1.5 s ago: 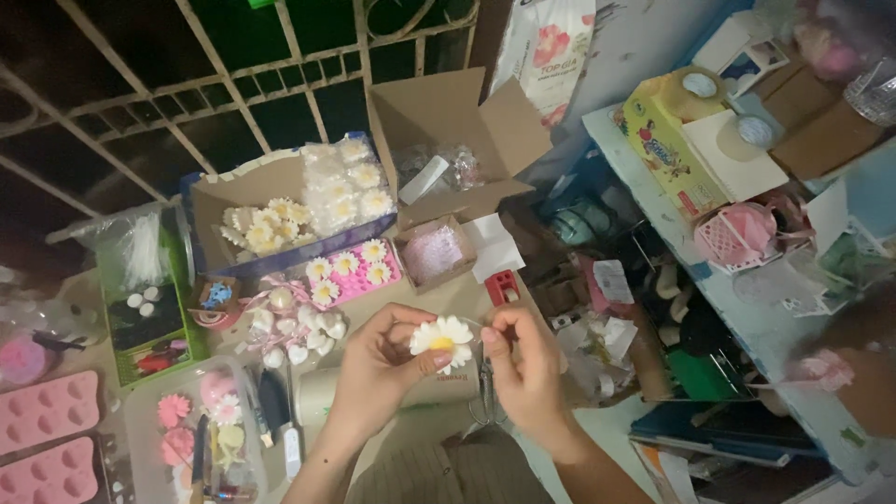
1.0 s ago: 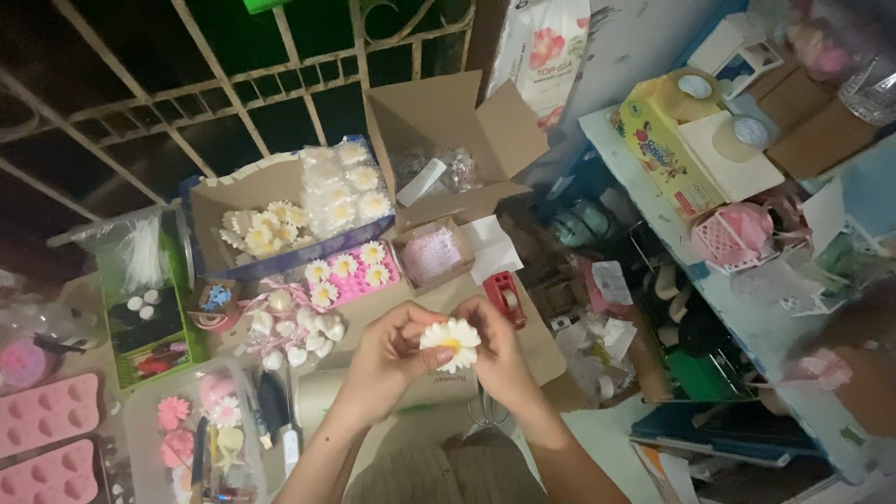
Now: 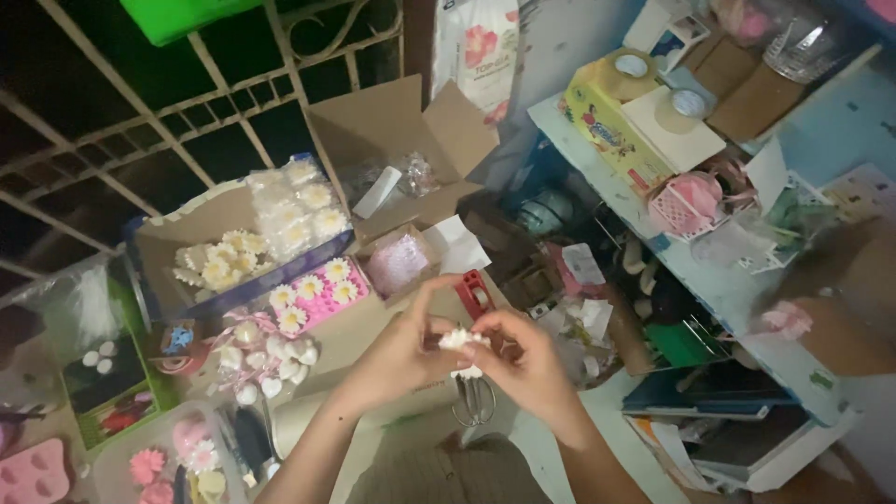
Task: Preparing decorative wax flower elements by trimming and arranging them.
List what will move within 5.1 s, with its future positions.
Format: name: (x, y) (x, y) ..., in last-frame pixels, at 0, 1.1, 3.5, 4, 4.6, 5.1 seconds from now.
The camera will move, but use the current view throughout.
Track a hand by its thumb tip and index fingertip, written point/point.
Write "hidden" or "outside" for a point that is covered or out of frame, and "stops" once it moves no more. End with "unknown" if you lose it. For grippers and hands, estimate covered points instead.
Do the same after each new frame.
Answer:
left hand: (469, 365)/(462, 283) (462, 368)/(428, 305) (165, 261)/(167, 261) (197, 419)/(197, 411) (358, 402)/(356, 395) (352, 373)/(352, 368)
right hand: (470, 353)/(474, 336) (491, 323)/(493, 319) unknown

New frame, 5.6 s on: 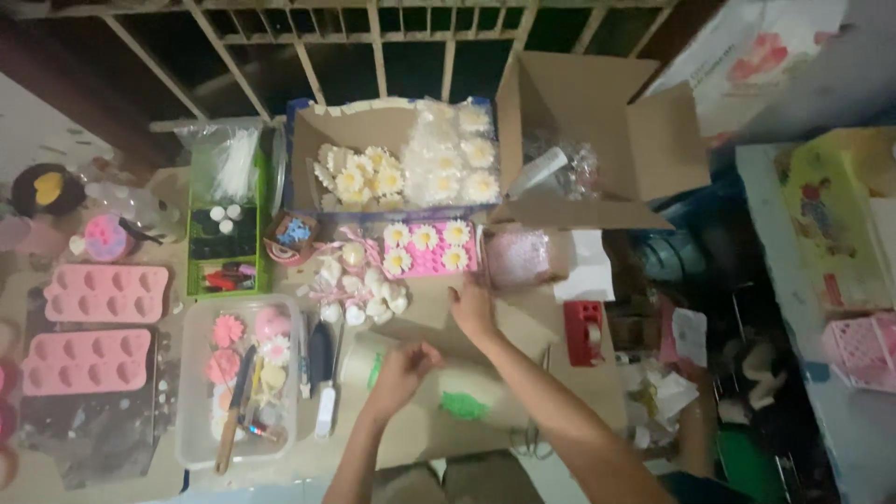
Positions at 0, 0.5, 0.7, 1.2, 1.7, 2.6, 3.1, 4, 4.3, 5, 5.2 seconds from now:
white wax daisy with yellow center: (455, 258) (451, 254) (467, 270) (500, 333) (459, 332) (446, 361) (449, 362) (444, 361) (452, 350) (447, 357) (445, 354)
roll of plastic wrap with green print: (440, 385) (421, 373) (423, 363) (431, 382) (433, 382) (436, 388) (440, 388) (447, 394) stops
metal scissors: (538, 406) (538, 406) (538, 406) (538, 406) (538, 406) (538, 406) (538, 406) (544, 412) (550, 423) (477, 419) (492, 409)
left hand: (433, 361)/(435, 361) (436, 355)/(435, 356) (436, 344)/(437, 345) (436, 341)/(439, 339) (446, 335)/(447, 332) (442, 319)/(444, 317) (439, 327)/(443, 320) (448, 347)/(449, 346) (453, 339)/(456, 339) (449, 349)/(450, 348) (447, 348)/(447, 347)
right hand: (451, 290)/(464, 279) (436, 263)/(467, 248) (449, 286)/(482, 262) (507, 344)/(520, 311) (466, 326)/(459, 316) (448, 372)/(445, 339) (449, 373)/(452, 349) (544, 428)/(554, 433) (527, 445)/(554, 445) (492, 428)/(453, 449) (494, 427)/(483, 437)

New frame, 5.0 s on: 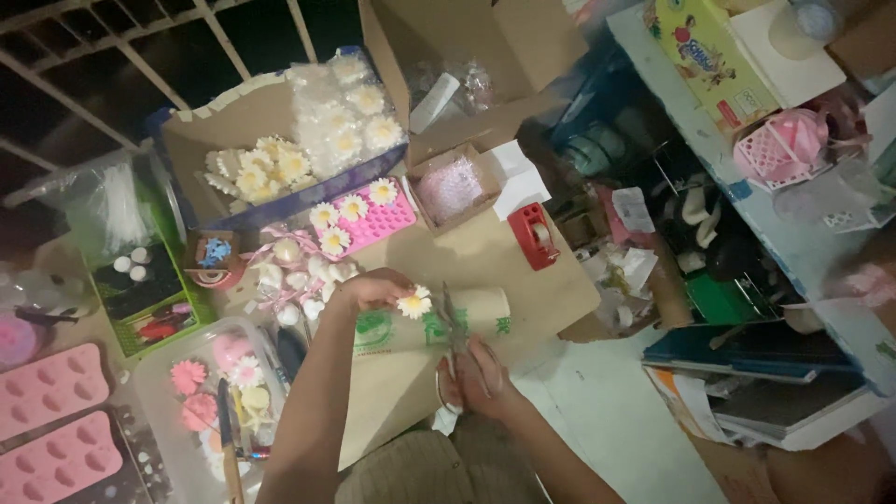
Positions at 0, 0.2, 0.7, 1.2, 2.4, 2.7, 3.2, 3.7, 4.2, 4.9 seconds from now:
white wax daisy with yellow center: (414, 301) (411, 299) (411, 289) (410, 291) (437, 250) (446, 254) (469, 267) (523, 283) (583, 297) (567, 328)
metal scissors: (455, 333) (463, 319) (457, 327) (446, 339) (524, 324) (517, 322) (547, 342) stops
left hand: (413, 292)/(415, 293) (410, 292)/(411, 293) (410, 280)/(411, 279) (407, 279)/(408, 279) (425, 239)/(431, 236) (436, 242)/(442, 238) (459, 248)/(466, 246) (519, 262)/(530, 261) (588, 267)/(584, 250) (574, 302)/(612, 266)
right hand: (474, 339)/(447, 372) (474, 335)/(470, 351) (477, 354)/(488, 318) (462, 365)/(473, 328) (517, 344)/(537, 345) (512, 331)/(524, 332) (496, 292)/(490, 297) (529, 281)/(528, 266) (587, 287)/(592, 268) (603, 345)/(612, 321)

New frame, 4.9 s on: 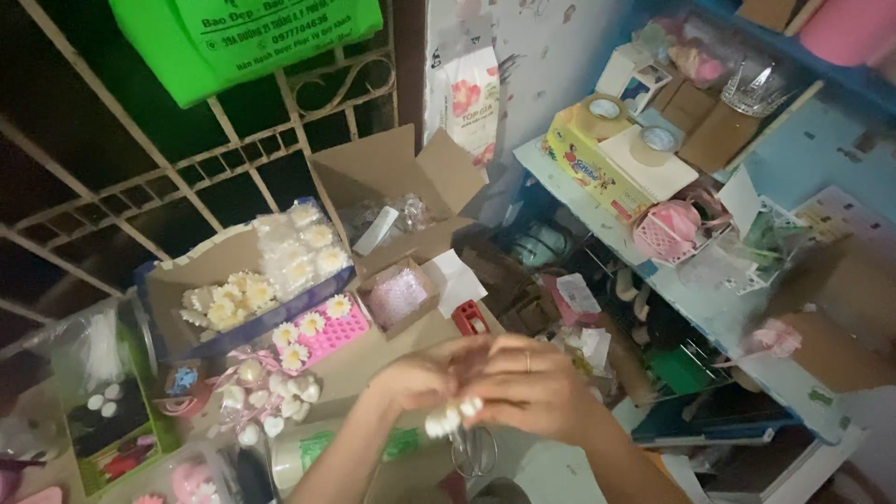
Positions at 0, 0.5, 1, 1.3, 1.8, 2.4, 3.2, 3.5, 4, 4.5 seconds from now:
white wax daisy with yellow center: (452, 416) (451, 381) (454, 339) (468, 342) (456, 345) (463, 352) (456, 350) (457, 352) (461, 357) (467, 353)
left hand: (461, 391)/(503, 355) (436, 345)/(458, 363) (465, 351)/(458, 334) (477, 357)/(466, 337) (460, 354)/(451, 336) (468, 365)/(452, 348) (460, 360)/(442, 350) (464, 361)/(445, 350) (461, 370)/(451, 352) (463, 363)/(460, 345)
right hand: (471, 425)/(471, 403) (489, 390)/(464, 367) (523, 342)/(518, 336) (496, 353)/(503, 350) (525, 340)/(528, 343) (498, 358)/(500, 340) (486, 352)/(495, 335) (486, 348)/(491, 336) (518, 345)/(514, 339) (512, 337)/(514, 344)

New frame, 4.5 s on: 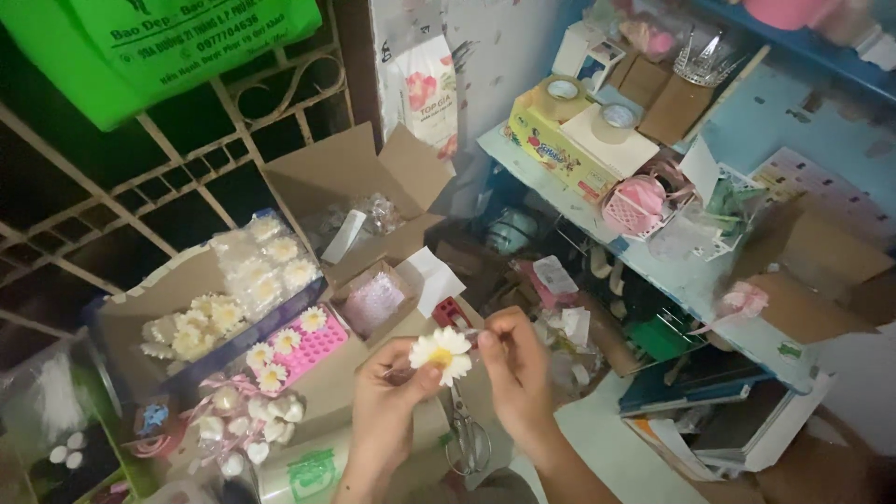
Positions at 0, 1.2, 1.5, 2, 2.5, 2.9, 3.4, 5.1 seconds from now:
white wax daisy with yellow center: (441, 356) (478, 375) (484, 365) (507, 357) (493, 361) (486, 363) (477, 371) (210, 300)
left hand: (439, 366)/(434, 348) (478, 389)/(480, 313) (490, 382)/(480, 291) (515, 376)/(467, 299) (506, 377)/(460, 308) (491, 376)/(457, 308) (481, 385)/(460, 307) (220, 296)/(200, 302)
right hand: (484, 335)/(488, 341) (474, 360)/(475, 384) (518, 368)/(512, 352) (523, 374)/(529, 362) (519, 356)/(519, 341) (514, 327)/(507, 326) (484, 342)/(468, 342) unknown

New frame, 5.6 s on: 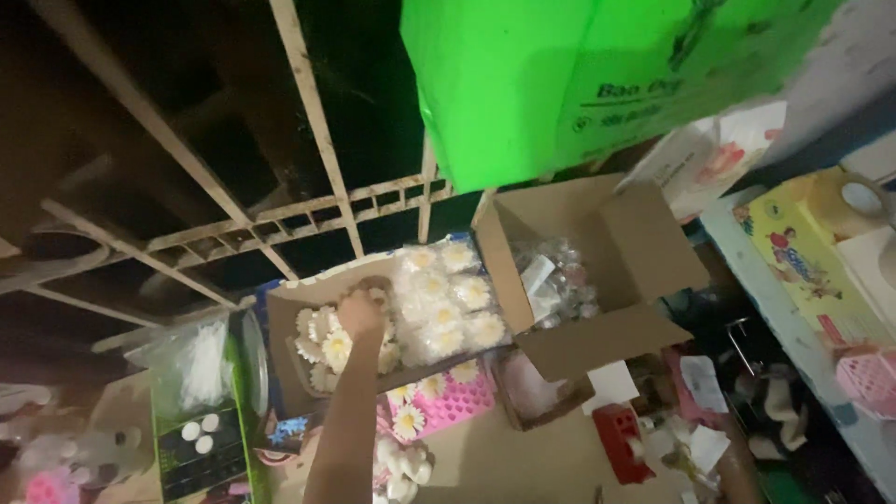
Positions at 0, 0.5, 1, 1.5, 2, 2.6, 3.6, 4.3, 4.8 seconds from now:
left hand: (378, 299)/(372, 290) (331, 398)/(329, 404) outside outside outside outside outside outside outside

